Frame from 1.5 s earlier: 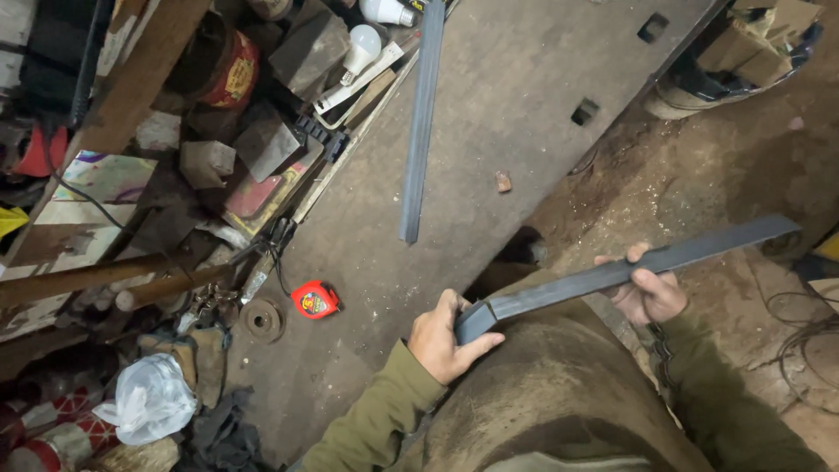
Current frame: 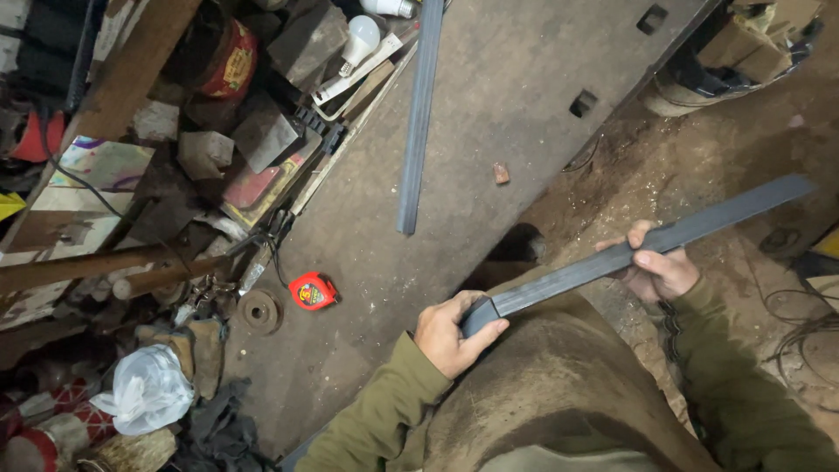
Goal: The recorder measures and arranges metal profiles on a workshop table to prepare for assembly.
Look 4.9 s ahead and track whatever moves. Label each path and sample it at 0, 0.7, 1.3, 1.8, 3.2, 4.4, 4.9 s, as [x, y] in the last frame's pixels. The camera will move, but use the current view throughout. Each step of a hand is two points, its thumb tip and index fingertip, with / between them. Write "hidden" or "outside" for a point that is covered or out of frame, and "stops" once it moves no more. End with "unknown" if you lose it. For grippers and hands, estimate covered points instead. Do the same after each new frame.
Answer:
long grey metal angle profile: [652, 245] [648, 237] [635, 233] [641, 238] [637, 245] stops
grey metal profile with mitred end: [477, 319] [467, 307] [458, 290] stops
left hand: [501, 326]/[489, 300] [490, 320]/[477, 291] [462, 261]/[474, 283] [467, 262]/[474, 275] [465, 259]/[473, 276] stops
right hand: [641, 254]/[638, 243] [630, 248]/[627, 237] [613, 233]/[610, 229] [613, 238]/[611, 233] stops

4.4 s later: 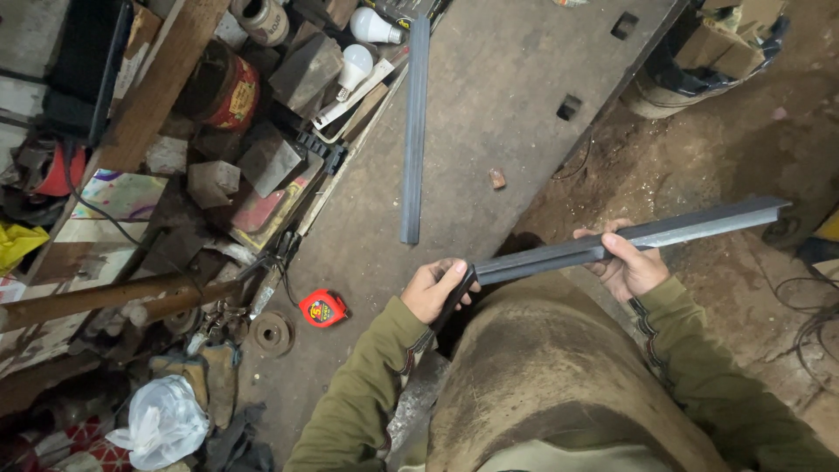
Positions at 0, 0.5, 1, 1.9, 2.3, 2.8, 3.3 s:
long grey metal angle profile: [632, 240] [631, 239] [631, 238] [631, 239] [631, 238] [632, 238] [671, 240]
left hand: [461, 262]/[473, 280] [461, 262]/[472, 281] [460, 261]/[473, 279] [479, 290]/[476, 273] [479, 291]/[476, 275] [476, 286]/[474, 275] [474, 294]/[452, 280]
right hand: [609, 236]/[609, 235] [609, 236]/[607, 232] [609, 236]/[607, 233] [610, 235]/[607, 231] [610, 234]/[606, 234] [612, 234]/[609, 233] [653, 236]/[652, 228]

